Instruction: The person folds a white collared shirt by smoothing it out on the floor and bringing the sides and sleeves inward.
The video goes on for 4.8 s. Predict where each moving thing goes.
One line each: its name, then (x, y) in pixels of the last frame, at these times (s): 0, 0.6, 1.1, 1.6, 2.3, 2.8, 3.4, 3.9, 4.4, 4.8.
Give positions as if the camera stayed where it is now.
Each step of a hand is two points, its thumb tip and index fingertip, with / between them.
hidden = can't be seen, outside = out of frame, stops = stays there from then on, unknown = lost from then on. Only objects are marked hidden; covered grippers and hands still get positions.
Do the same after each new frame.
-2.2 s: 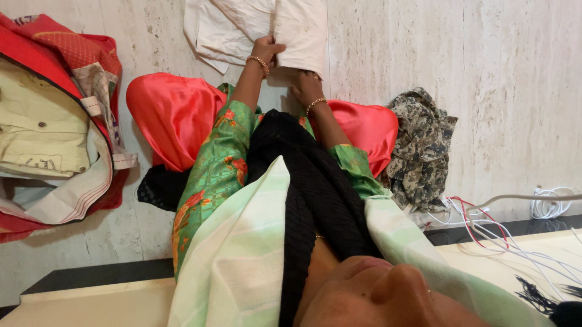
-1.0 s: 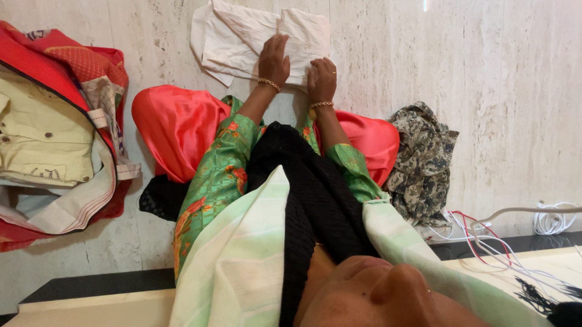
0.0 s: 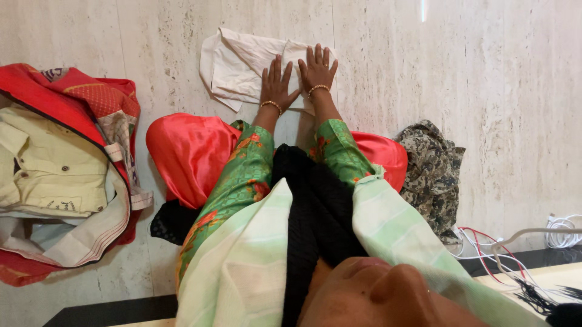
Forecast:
white collared shirt: (269, 71) (269, 71) (269, 71) (269, 71) (269, 71) (269, 71) (272, 70) (289, 75) (297, 78) (295, 77)
left hand: (300, 88)/(289, 59) (293, 92)/(280, 65) (291, 99)/(279, 73) (289, 102)/(277, 74) (277, 92)/(281, 76) (285, 104)/(291, 92) (291, 115)/(294, 93) (303, 125)/(312, 101) (308, 106)/(315, 90) (312, 107)/(311, 88)
right hand: (300, 61)/(310, 46) (273, 51)/(286, 31) (277, 36)/(293, 14) (284, 27)/(294, 11) (347, 90)/(375, 92) (333, 91)/(337, 87) (321, 99)/(323, 103) (349, 89)/(344, 90) (370, 92)/(353, 87) (348, 85)/(346, 89)

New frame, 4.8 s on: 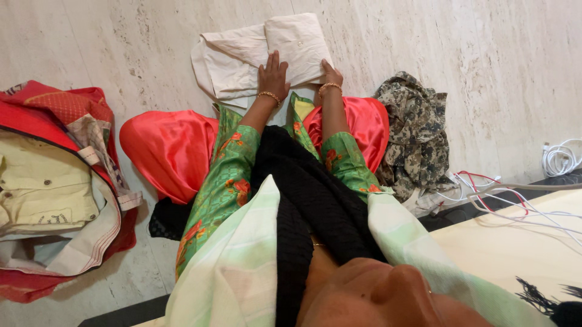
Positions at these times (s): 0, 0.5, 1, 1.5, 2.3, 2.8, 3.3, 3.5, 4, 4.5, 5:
white collared shirt: (264, 56) (266, 52) (246, 58) (237, 73) (249, 76) (262, 75) stops
left hand: (290, 84)/(285, 64) (280, 74)/(278, 51) (249, 39)/(263, 47) (230, 68)/(222, 58) (244, 64)/(252, 47) (260, 61)/(267, 42) (264, 73)/(252, 49) (262, 75)/(242, 55) (230, 85)/(204, 75) (264, 88)/(256, 63) (249, 86)/(228, 70)
right hand: (323, 53)/(322, 57) (315, 55)/(317, 53) (266, 88)/(268, 66) (258, 107)/(258, 97) (251, 127)/(248, 113) (284, 79)/(298, 63) (261, 73)/(265, 50) (264, 73)/(272, 51) (310, 68)/(330, 56) (253, 97)/(257, 67) (286, 79)/(301, 61)

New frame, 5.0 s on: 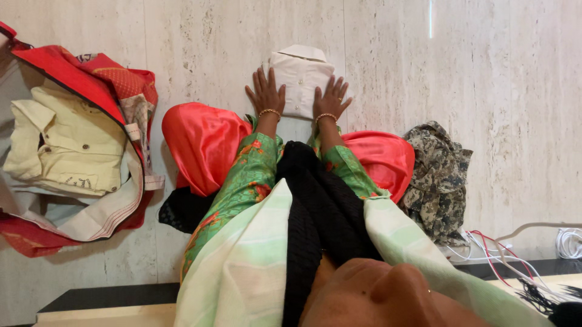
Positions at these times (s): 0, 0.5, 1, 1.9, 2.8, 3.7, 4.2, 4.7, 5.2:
white collared shirt: (299, 83) (299, 83) (296, 83) (310, 62) (302, 63) stops
left hand: (284, 85)/(270, 67) (270, 92)/(262, 81) (286, 89)/(282, 83) (266, 65)/(263, 60) (294, 81)/(303, 69) (298, 73)/(295, 43) (305, 79)/(300, 58) (304, 84)/(299, 60) (302, 87)/(295, 64)
right hand: (318, 87)/(335, 75) (300, 94)/(304, 82) (296, 113)/(297, 85) (316, 82)/(308, 82) (320, 68)/(315, 75) (299, 78)/(303, 61) (303, 78)/(305, 63) (306, 71)/(316, 57) (311, 63)/(325, 41)

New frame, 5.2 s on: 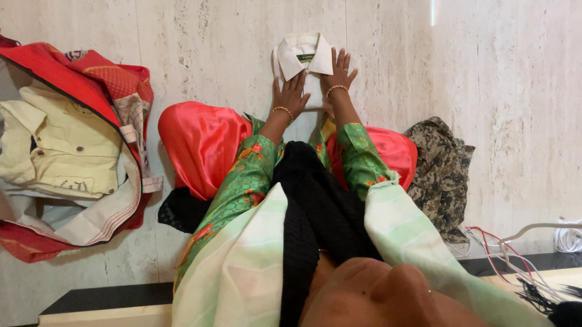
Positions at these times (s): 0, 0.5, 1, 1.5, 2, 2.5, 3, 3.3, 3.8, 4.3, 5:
left hand: (309, 94)/(303, 70) (312, 94)/(306, 69) (303, 83)/(291, 64) (309, 79)/(299, 64) (293, 72)/(275, 54) (292, 81)/(276, 66) (308, 92)/(295, 70) (308, 87)/(292, 66) (304, 88)/(284, 66) (283, 91)/(271, 73) (306, 93)/(301, 70)
right hand: (319, 68)/(334, 46) (332, 84)/(357, 76) (314, 90)/(317, 83) (307, 79)/(314, 69) (326, 73)/(338, 61) (333, 82)/(352, 77) (308, 84)/(317, 69) (309, 84)/(316, 72) (314, 80)/(322, 78) (339, 90)/(359, 81) (304, 84)/(317, 67)

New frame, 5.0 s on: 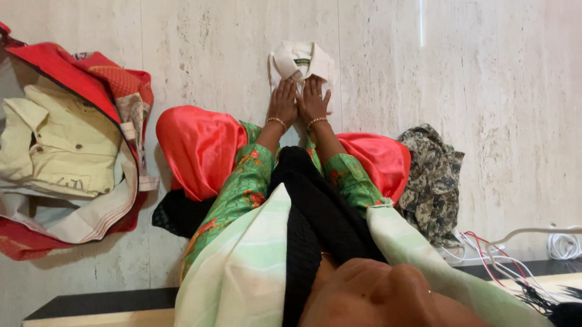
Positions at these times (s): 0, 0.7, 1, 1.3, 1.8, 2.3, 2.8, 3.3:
white collared shirt: (302, 77) (302, 77) (302, 77) (302, 77) (302, 77) (302, 77) (295, 86) (287, 105)
left hand: (298, 100)/(294, 79) (294, 108)/(289, 86) (298, 109)/(293, 87) (299, 108)/(294, 85) (292, 98)/(293, 75) (274, 94)/(271, 86) (288, 106)/(288, 106) (287, 112)/(286, 111)
right hand: (296, 92)/(309, 76) (308, 74)/(316, 64) (322, 92)/(339, 84) (315, 85)/(334, 69) (288, 104)/(296, 85) (293, 113)/(294, 87) (296, 111)/(297, 94) (297, 128)/(292, 109)

